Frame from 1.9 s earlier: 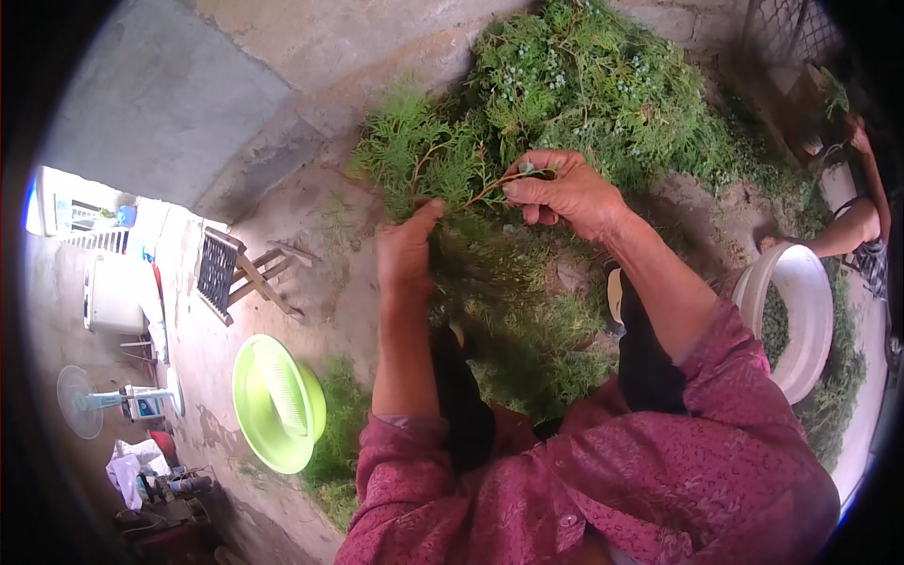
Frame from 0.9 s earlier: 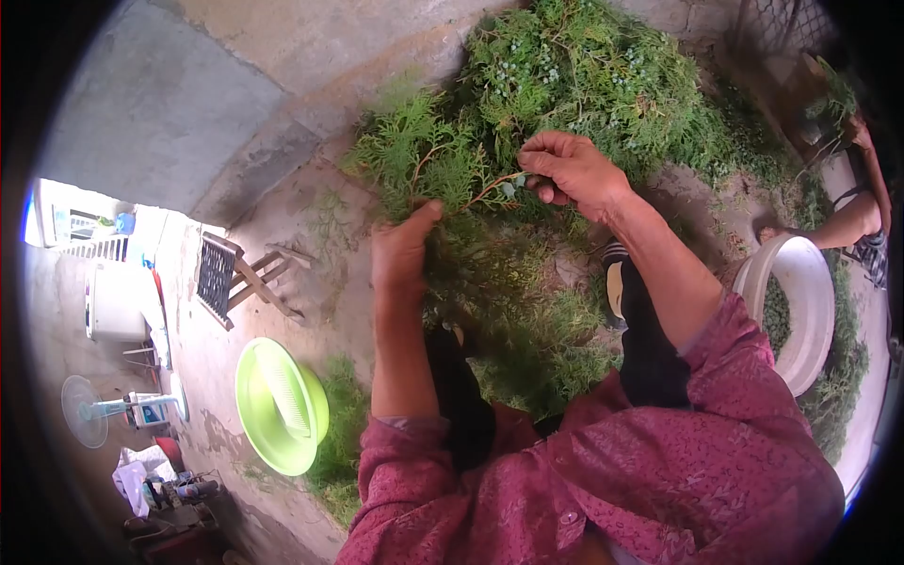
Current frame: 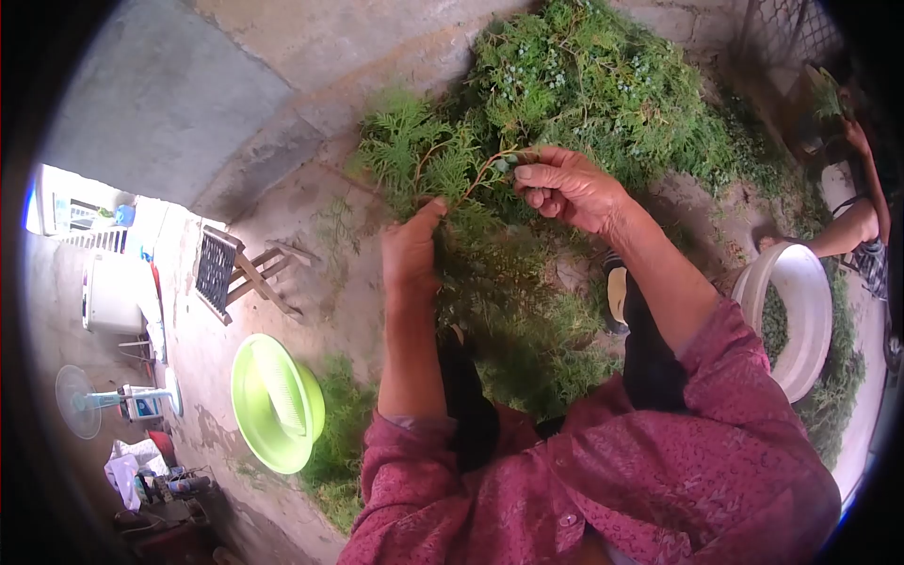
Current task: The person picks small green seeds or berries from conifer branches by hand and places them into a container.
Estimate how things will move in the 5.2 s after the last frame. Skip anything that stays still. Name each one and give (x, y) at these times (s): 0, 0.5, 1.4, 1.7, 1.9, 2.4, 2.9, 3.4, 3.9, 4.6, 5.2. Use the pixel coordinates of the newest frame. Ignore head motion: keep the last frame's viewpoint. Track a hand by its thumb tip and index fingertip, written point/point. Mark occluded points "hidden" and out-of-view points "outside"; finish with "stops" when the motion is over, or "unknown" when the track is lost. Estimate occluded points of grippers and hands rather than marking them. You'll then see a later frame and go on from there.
green conifer branch with seed cones: (448, 202) (463, 199) (444, 209) (450, 211) (447, 216) (423, 221) (433, 212) (439, 219) (458, 218) (422, 227) (435, 230)
handful of green seed cones: hidden hidden (589, 170) (576, 184) (566, 217) hidden hidden hidden hidden (547, 201) (535, 236)
left hand: (440, 200)/(439, 199) (460, 204)/(456, 196) (409, 203)/(412, 203) (417, 196)/(419, 201) (414, 200)/(419, 199) (388, 203)/(395, 200) (386, 195)/(396, 193) (391, 201)/(402, 197) (435, 200)/(438, 194) (373, 207)/(382, 202) (382, 206)/(389, 207)
right hand: (519, 176)/(516, 167) (519, 166)/(524, 160) (579, 132)/(564, 148) (549, 156)/(542, 164) (527, 199)/(517, 207) (548, 169)/(545, 166) (528, 198)/(520, 191) (529, 224)/(528, 216) (545, 222)/(550, 212) (534, 175)/(530, 185) (506, 217)/(492, 206)

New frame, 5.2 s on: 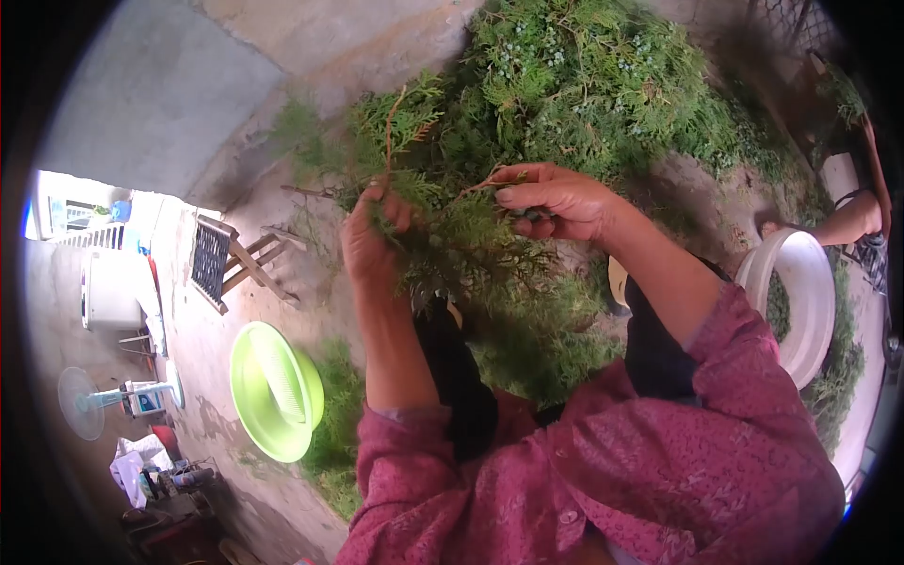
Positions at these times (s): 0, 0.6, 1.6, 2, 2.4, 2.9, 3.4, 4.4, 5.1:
green conifer branch with seed cones: (428, 209) (524, 321) (483, 389) (442, 339) (448, 322) (441, 327) (439, 322) (455, 330) (474, 341)
handful of green seed cones: (534, 215) (579, 296) hidden hidden hidden hidden hidden hidden hidden
left hand: (372, 186)/(379, 186) (503, 346)/(522, 334) (439, 427)/(453, 404) (399, 356)/(426, 347) (420, 341)/(450, 335) (438, 343)/(445, 320) (417, 334)/(442, 318) (435, 347)/(456, 325) (431, 356)/(453, 332)
right hand: (503, 195)/(488, 184) (583, 310)/(577, 294) (844, 287)/(847, 270) (796, 285)/(800, 273) (646, 312)/(635, 290) (493, 369)/(494, 344) (518, 364)/(517, 355) (532, 348)/(529, 331) (528, 341)/(522, 344)

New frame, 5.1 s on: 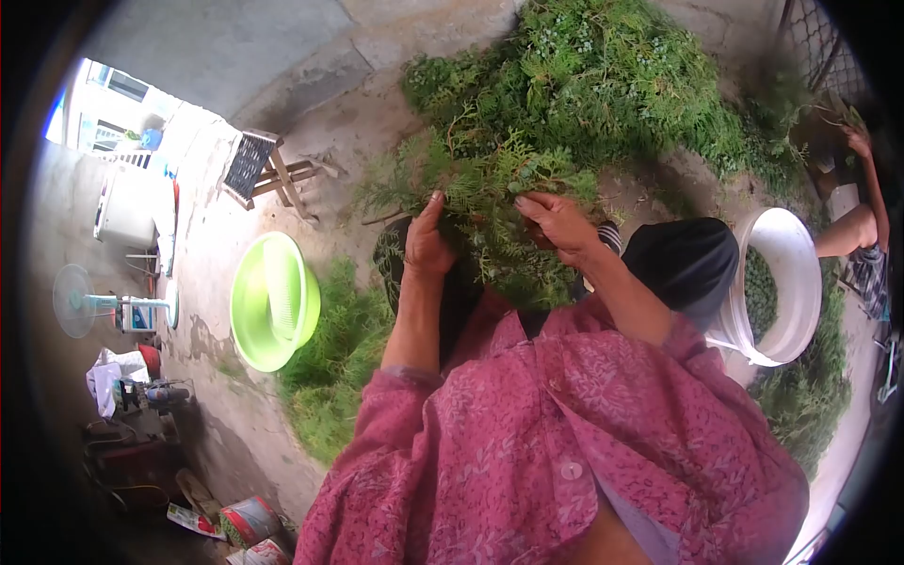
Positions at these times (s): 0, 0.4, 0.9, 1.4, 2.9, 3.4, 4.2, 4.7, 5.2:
green conifer branch with seed cones: (477, 191) (480, 190) (485, 195) (488, 187) (482, 196) (472, 203) (500, 185) (501, 183) (517, 200)
left hand: (441, 193)/(462, 182) (441, 194)/(462, 185) (438, 195)/(458, 190) (441, 202)/(467, 194) (475, 218)/(471, 202) (430, 203)/(442, 190) (471, 186)/(487, 181) (480, 192)/(498, 181) (519, 213)/(527, 211)
right hand: (520, 200)/(516, 206) (506, 203)/(510, 210) (503, 215)/(497, 221) (512, 195)/(511, 197) (535, 203)/(534, 219) (771, 206)/(767, 196) (574, 237)/(568, 227) (534, 227)/(537, 226) (534, 245)/(543, 237)

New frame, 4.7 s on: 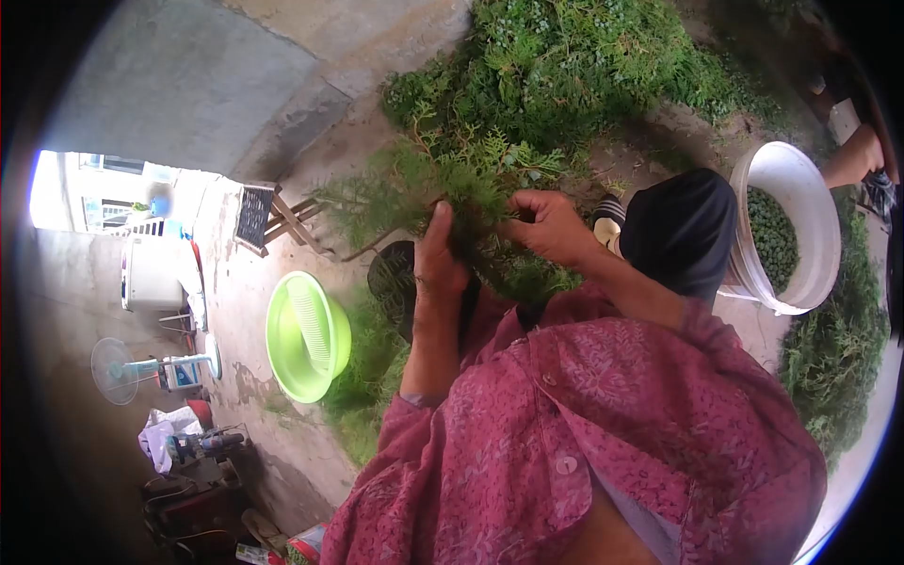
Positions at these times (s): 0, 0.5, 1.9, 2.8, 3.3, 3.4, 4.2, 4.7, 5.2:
green conifer branch with seed cones: (459, 191) (485, 201) (459, 217) (492, 197) (494, 212) (488, 222) (485, 212) (490, 212) (484, 207)
left hand: (439, 205)/(457, 190) (491, 213)/(501, 209) (423, 203)/(428, 204) (513, 217)/(508, 214) (493, 215)/(492, 210) (471, 214)/(472, 210) (458, 206)/(459, 211) (461, 204)/(464, 208) (453, 200)/(458, 207)
right hand: (500, 225)/(504, 224) (508, 241)/(517, 232) (513, 260)/(514, 267) (523, 245)/(529, 236) (525, 231)/(523, 228) (534, 214)/(529, 212) (517, 256)/(519, 245) (524, 253)/(524, 257) (524, 237)/(520, 242)

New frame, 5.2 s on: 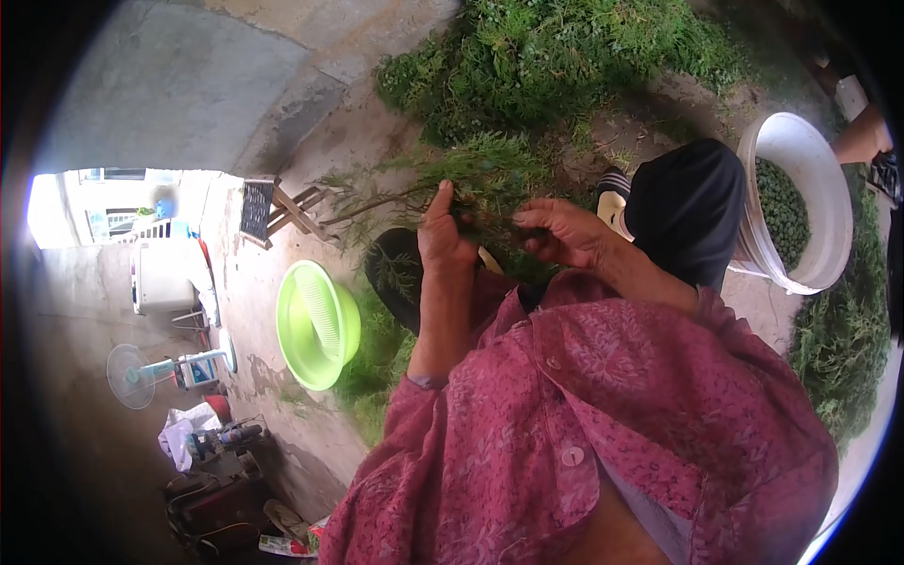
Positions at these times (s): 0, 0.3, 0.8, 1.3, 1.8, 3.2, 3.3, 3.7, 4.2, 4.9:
green conifer branch with seed cones: (476, 186) (460, 180) (478, 178) (483, 171) (492, 178) (501, 184) (502, 184) (502, 186) (503, 187) (510, 183)
left hand: (444, 181)/(450, 187) (424, 183)/(433, 187) (420, 184)/(433, 192) (466, 189)/(471, 193) (491, 196)/(483, 180) (479, 196)/(486, 190) (481, 197)/(488, 190) (485, 195)/(492, 194) (482, 195)/(486, 196) (476, 195)/(482, 197)
right hand: (519, 216)/(515, 221) (513, 264)/(508, 263) (533, 190)/(526, 190) (514, 211)/(515, 193) (509, 221)/(517, 209) (520, 216)/(504, 204) (519, 215)/(505, 204) (514, 223)/(499, 211) (518, 222)/(504, 210) (537, 210)/(525, 213)

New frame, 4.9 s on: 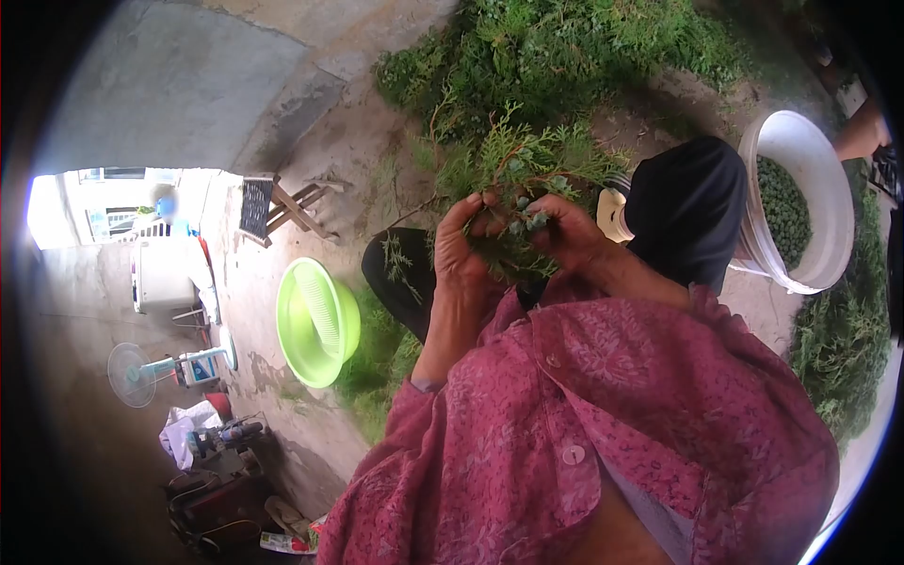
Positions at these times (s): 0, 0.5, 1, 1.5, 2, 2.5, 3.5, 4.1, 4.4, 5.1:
green conifer branch with seed cones: (508, 181) (456, 205) (492, 195) (492, 177) (492, 180) (490, 178) (496, 188) (460, 124) (420, 89) (423, 42)
handful of green seed cones: (535, 222) (548, 217) (550, 238) hidden hidden hidden hidden hidden hidden hidden
left hand: (474, 193)/(480, 195) (440, 207)/(440, 205) (492, 201)/(490, 192) (528, 211)/(525, 199) (524, 222)/(519, 206) (516, 211)/(510, 197) (453, 188)/(458, 189) (411, 144)/(418, 145) (385, 107)/(391, 104) (401, 50)/(408, 51)
right hand: (536, 208)/(524, 211) (548, 196)/(527, 195) (533, 178)/(512, 226) (528, 183)/(509, 229) (530, 183)/(511, 225) (531, 186)/(517, 230) (805, 167)/(811, 157) (675, 152)/(673, 147) (522, 129)/(517, 115) (449, 51)/(451, 54)

